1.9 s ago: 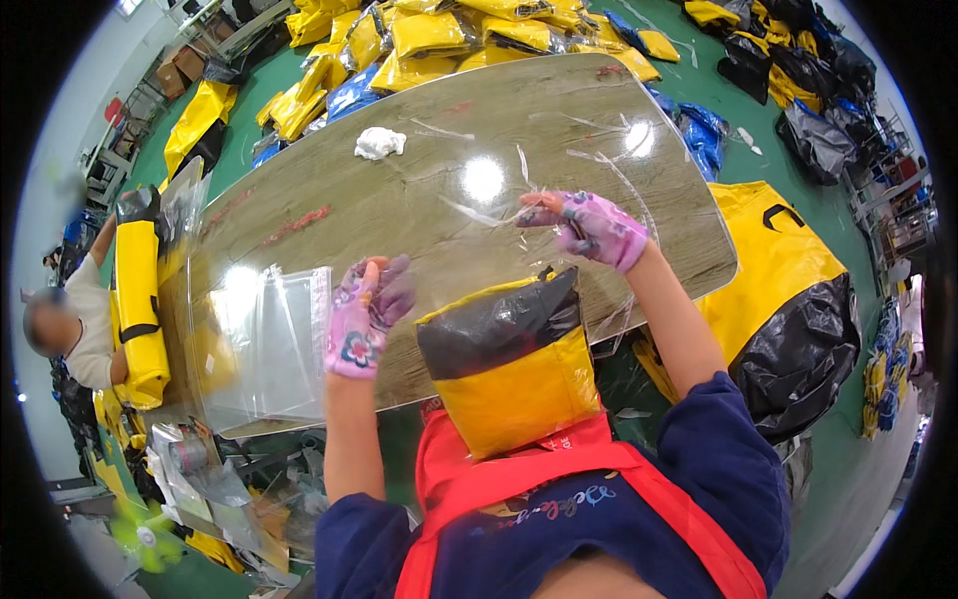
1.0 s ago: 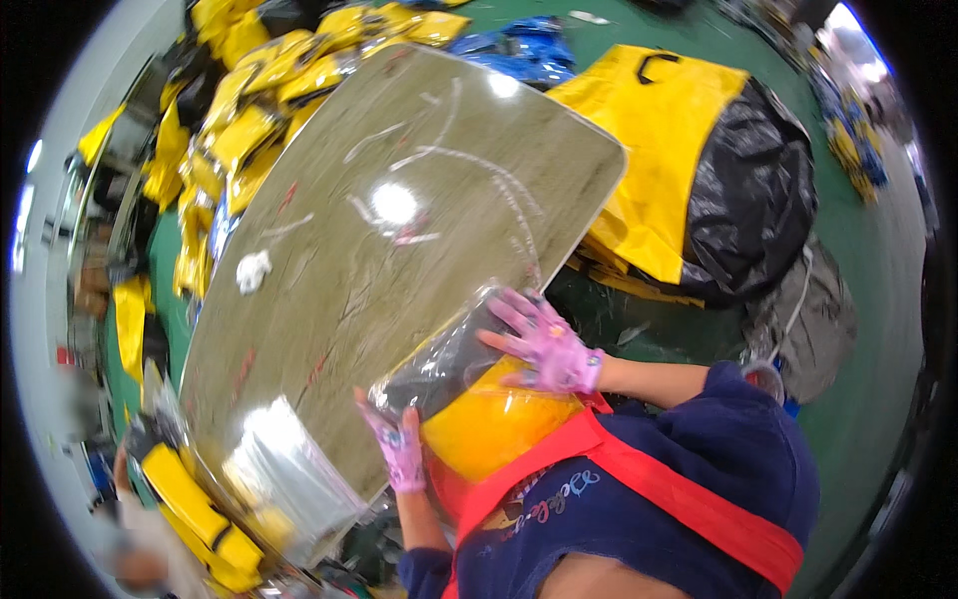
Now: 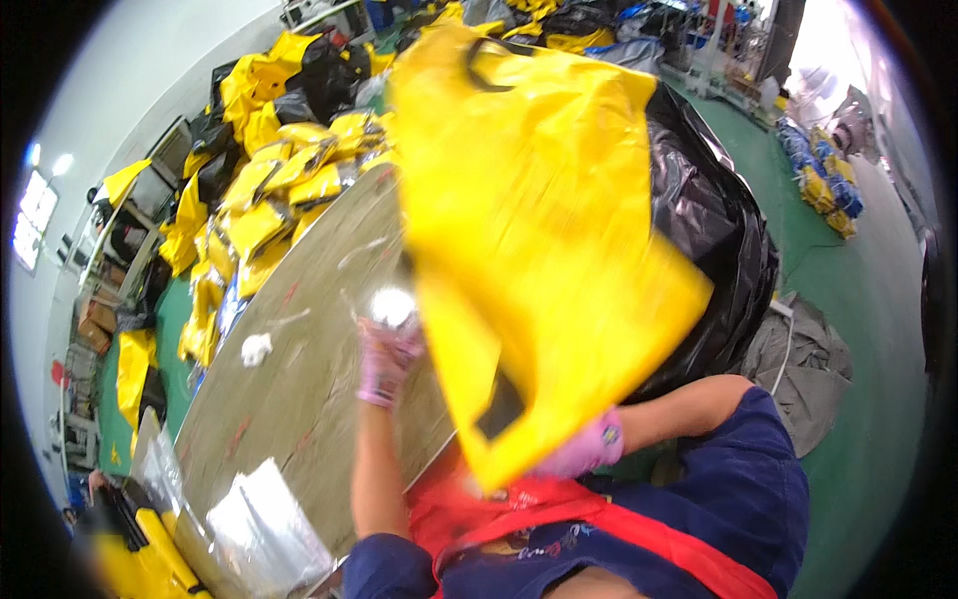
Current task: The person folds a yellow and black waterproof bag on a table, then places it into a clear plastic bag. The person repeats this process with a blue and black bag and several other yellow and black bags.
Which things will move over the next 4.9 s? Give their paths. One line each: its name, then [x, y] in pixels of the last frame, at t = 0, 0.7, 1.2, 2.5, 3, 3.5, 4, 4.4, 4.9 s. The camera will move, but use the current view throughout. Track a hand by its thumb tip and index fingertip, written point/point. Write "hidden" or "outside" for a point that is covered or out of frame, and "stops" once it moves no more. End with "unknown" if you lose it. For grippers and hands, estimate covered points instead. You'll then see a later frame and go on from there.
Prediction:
yellow and black waterproof bag: [561, 247] [383, 385] [352, 408] [353, 444] [377, 432] [367, 442] [352, 434] [336, 466] [355, 452]
left hand: [386, 318]/[412, 309] [261, 476]/[256, 470] [285, 467]/[257, 453] [273, 453]/[246, 420] [386, 452]/[357, 413] [427, 422]/[421, 385] [359, 526]/[344, 502] [320, 560]/[313, 556] [371, 457]/[349, 424]
right hand: [514, 461]/[497, 449] [535, 264]/[534, 228] [415, 235]/[397, 173] [443, 458]/[435, 431] [447, 318]/[450, 268] [487, 440]/[466, 440] [434, 359]/[445, 338] [427, 353]/[441, 334] [428, 355]/[452, 324]

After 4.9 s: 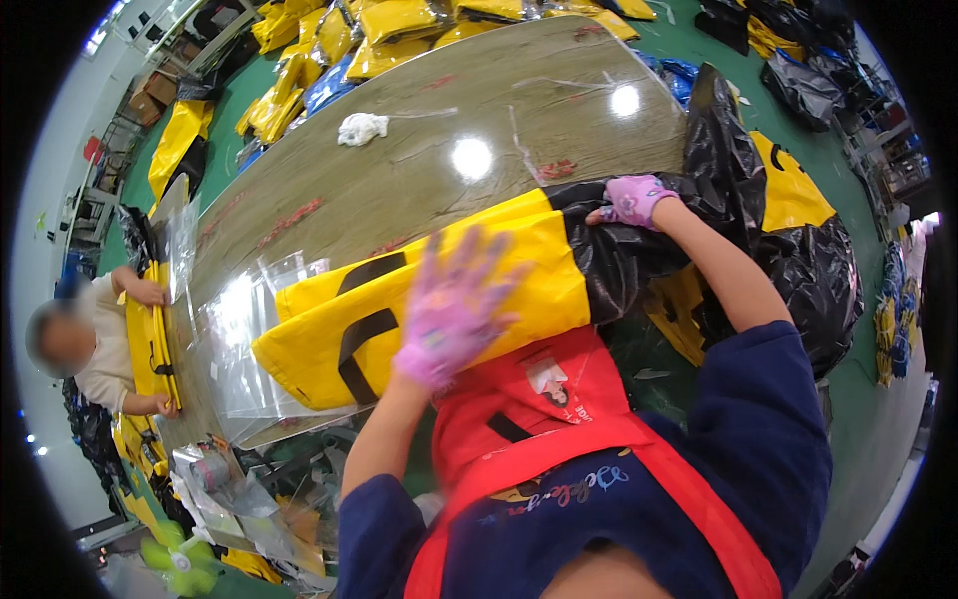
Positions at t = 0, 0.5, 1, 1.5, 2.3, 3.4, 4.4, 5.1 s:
yellow and black waterproof bag: [486, 292] [493, 278] [435, 298] [422, 303] [496, 267] [515, 269] [583, 309] [492, 373]
clear plastic bag: hidden hidden hidden hidden [271, 351] [271, 351] [392, 280] [421, 265]
left hand: [480, 302]/[475, 253] [572, 238]/[551, 191] [536, 257]/[527, 223] [296, 345]/[281, 342] [549, 264]/[521, 206] [395, 311]/[385, 311] [457, 297]/[458, 265] [460, 320]/[463, 283]
right hand: [586, 222]/[617, 206] [623, 234]/[624, 203] [518, 303]/[491, 249] [426, 320]/[424, 255] [445, 327]/[435, 296] [572, 293]/[562, 269] [642, 308]/[630, 291] [562, 372]/[552, 351]

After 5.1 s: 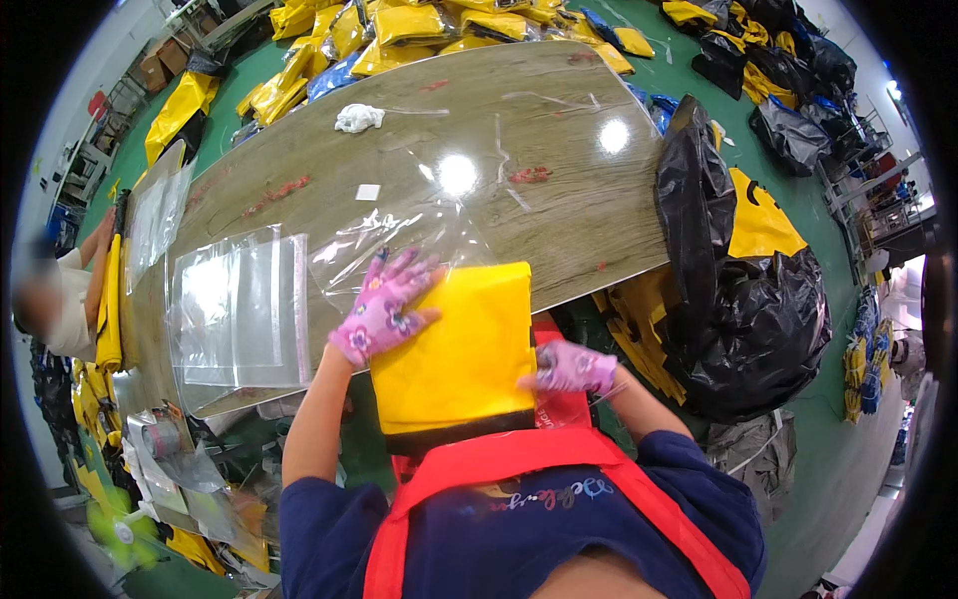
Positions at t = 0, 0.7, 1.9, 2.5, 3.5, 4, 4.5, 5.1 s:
yellow and black waterproof bag: [454, 356] [470, 353] [473, 351] [467, 368] [448, 313] [534, 306] [465, 341] [467, 326]
clear plastic bag: [401, 240] [446, 207] [464, 217] [466, 240] [412, 260] [455, 252] [428, 272] [447, 285]
left hand: [429, 301]/[438, 266] [433, 334]/[439, 290] [427, 324]/[411, 286] [429, 384]/[427, 368] [433, 396]/[423, 374] [500, 320]/[515, 263] [386, 309]/[399, 299] [442, 436]/[436, 384]
right hand: [522, 363]/[515, 344] [521, 282]/[520, 283] [549, 326]/[549, 314] [547, 376]/[532, 367] [539, 377]/[539, 330] [570, 340]/[583, 307] [549, 410]/[543, 357] [539, 386]/[542, 349]

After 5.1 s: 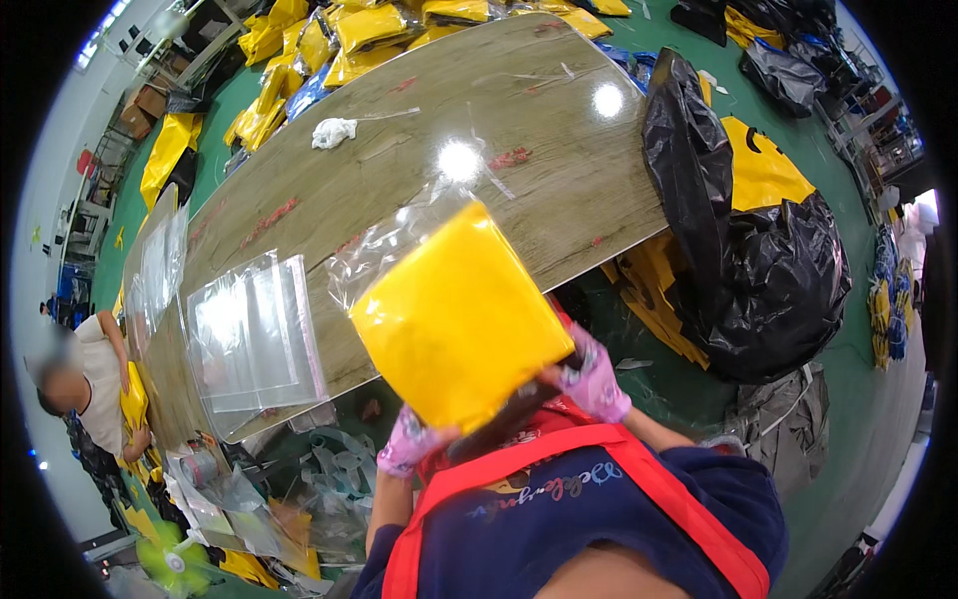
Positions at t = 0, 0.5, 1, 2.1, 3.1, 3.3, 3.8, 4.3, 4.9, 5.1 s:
yellow and black waterproof bag: [464, 322] [493, 299] [510, 188] [461, 337] [494, 232] [461, 229] [464, 345] [484, 333] [476, 297] [480, 309]
clear plastic bag: [437, 285] [455, 286] [468, 151] [452, 322] [495, 226] [461, 223] [439, 279] [476, 297] [470, 268] [474, 280]
thin adhesive liner strip: hidden hidden hidden hidden hidden hidden hidden hidden [421, 144] [450, 138]
left hand: [453, 433]/[445, 381] [468, 316]/[431, 251] [444, 249]/[378, 222] [462, 423]/[455, 390] [348, 255]/[364, 220] [285, 244]/[323, 227] [92, 308]/[145, 280] [377, 201]/[401, 206] [391, 197]/[405, 196] [394, 200]/[404, 202]
right hand: [543, 372]/[543, 334] [548, 321]/[552, 277] [596, 235]/[606, 213] [544, 368]/[532, 338] [599, 162]/[589, 154] [583, 134]/[580, 128] [830, 106]/[824, 52] [441, 195]/[428, 189] [424, 116]/[426, 109] [469, 71]/[473, 65]

